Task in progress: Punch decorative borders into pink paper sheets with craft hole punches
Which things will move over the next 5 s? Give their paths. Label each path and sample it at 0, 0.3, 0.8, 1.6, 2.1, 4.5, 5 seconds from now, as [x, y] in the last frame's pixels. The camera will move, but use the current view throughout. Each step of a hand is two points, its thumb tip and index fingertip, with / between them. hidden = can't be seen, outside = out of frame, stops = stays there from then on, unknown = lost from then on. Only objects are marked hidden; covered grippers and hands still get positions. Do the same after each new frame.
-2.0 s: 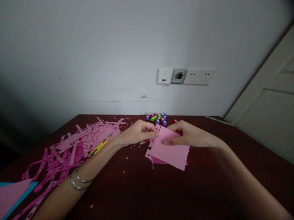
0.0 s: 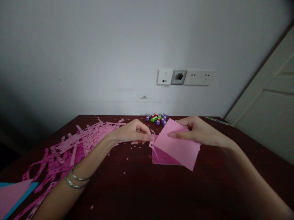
small light pink paper sheet: [177, 144] [178, 143] [177, 144] [171, 117] [175, 118] [161, 145] [164, 130]
punched pink paper border strip: [153, 139] [154, 140] [153, 139] [154, 128] [154, 126] hidden hidden
left hand: [155, 140]/[150, 144] [154, 143]/[150, 146] [154, 143]/[150, 144] [154, 128]/[152, 132] [156, 127]/[154, 130] unknown
right hand: [172, 137]/[169, 139] [172, 137]/[169, 139] [172, 137]/[169, 139] [178, 113]/[175, 112] [176, 126]/[174, 122] [169, 143]/[176, 145] [170, 127]/[176, 130]

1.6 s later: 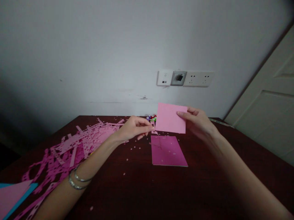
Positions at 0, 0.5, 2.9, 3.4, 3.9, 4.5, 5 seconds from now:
small light pink paper sheet: [171, 118] [175, 118] [161, 146] [164, 131] [198, 162] [208, 178] [208, 178]
right hand: [177, 113]/[175, 112] [175, 127]/[173, 123] [169, 143]/[176, 146] [170, 127]/[176, 131] [200, 154]/[206, 157] [178, 156]/[186, 157] [177, 157]/[186, 157]

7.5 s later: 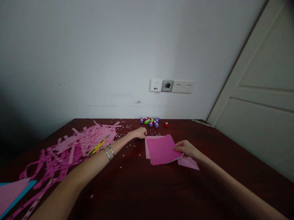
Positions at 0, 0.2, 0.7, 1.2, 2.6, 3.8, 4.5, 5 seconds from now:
dark pink paper sheet: [163, 150] [162, 150] [162, 149] [160, 136] [157, 135] [169, 123] [180, 142] [171, 147]
large light pink paper sheet: [148, 149] [148, 149] [150, 148] [166, 123] [162, 127] hidden hidden hidden
left hand: [146, 138]/[147, 137] [146, 139]/[146, 138] [150, 135]/[150, 137] [152, 129]/[153, 126] [150, 136]/[151, 135] [152, 131]/[153, 128] [157, 134]/[158, 136] [149, 132]/[150, 133]
right hand: [173, 149]/[175, 152] [172, 149]/[174, 152] [171, 150]/[174, 152] [169, 141]/[170, 137] [167, 138]/[164, 134] [176, 126]/[176, 124] [187, 144]/[185, 141] [180, 147]/[178, 145]

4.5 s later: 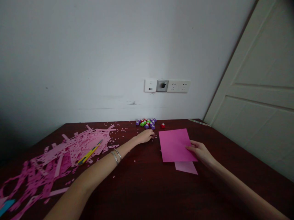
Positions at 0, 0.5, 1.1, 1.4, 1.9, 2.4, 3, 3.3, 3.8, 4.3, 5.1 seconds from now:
dark pink paper sheet: [176, 145] [168, 151] [152, 138] [152, 136] [151, 135] [151, 136] [153, 152] [153, 151] [153, 151] [154, 142] [155, 137]
left hand: [153, 137]/[154, 139] [145, 135]/[146, 136] [122, 126]/[122, 127] [131, 128]/[137, 126] [139, 138]/[143, 127] [141, 134]/[144, 133] [143, 150]/[143, 141] [143, 150]/[142, 142] [143, 150]/[142, 146] [145, 140]/[143, 140] [144, 136]/[146, 136]
right hand: [184, 147]/[182, 143] [177, 151]/[175, 149] [161, 140]/[161, 137] [160, 137]/[160, 134] [159, 137]/[159, 136] [161, 138]/[161, 141] [163, 151]/[162, 143] [165, 150]/[163, 146] [164, 150]/[166, 149] [164, 140]/[166, 134] [165, 138]/[162, 139]

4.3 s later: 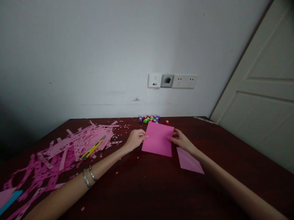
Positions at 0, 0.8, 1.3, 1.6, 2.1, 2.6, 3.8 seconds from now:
small light pink paper sheet: [189, 160] [189, 160] [189, 160] [189, 160] [189, 160] [193, 161] [157, 151]
dark pink paper sheet: [158, 139] [160, 134] [158, 147] stops
left hand: [148, 137]/[147, 137] [147, 132]/[150, 133] [146, 144]/[149, 139] [145, 146]/[147, 139] [153, 144]/[154, 138] unknown
right hand: [168, 138]/[170, 131] [170, 136]/[167, 136] [168, 144]/[166, 142] [169, 147]/[166, 142] [181, 142]/[179, 139] [193, 152]/[191, 150] [160, 140]/[160, 142]

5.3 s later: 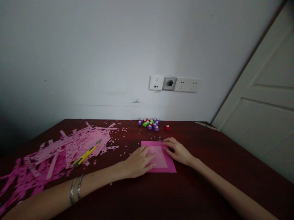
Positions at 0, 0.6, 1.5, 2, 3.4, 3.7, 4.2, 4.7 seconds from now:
left hand: [155, 164]/[156, 154] [154, 168]/[157, 158] [137, 136]/[136, 131] [136, 136]/[136, 131] [148, 129]/[145, 130] [150, 129]/[146, 131] [150, 129]/[147, 130] [151, 133]/[151, 132]
right hand: [166, 147]/[163, 145] [169, 150]/[162, 147] [179, 138]/[176, 134] [179, 138]/[176, 134] [165, 134]/[163, 135] [161, 133]/[160, 135] [160, 133]/[159, 135] [158, 132]/[157, 130]

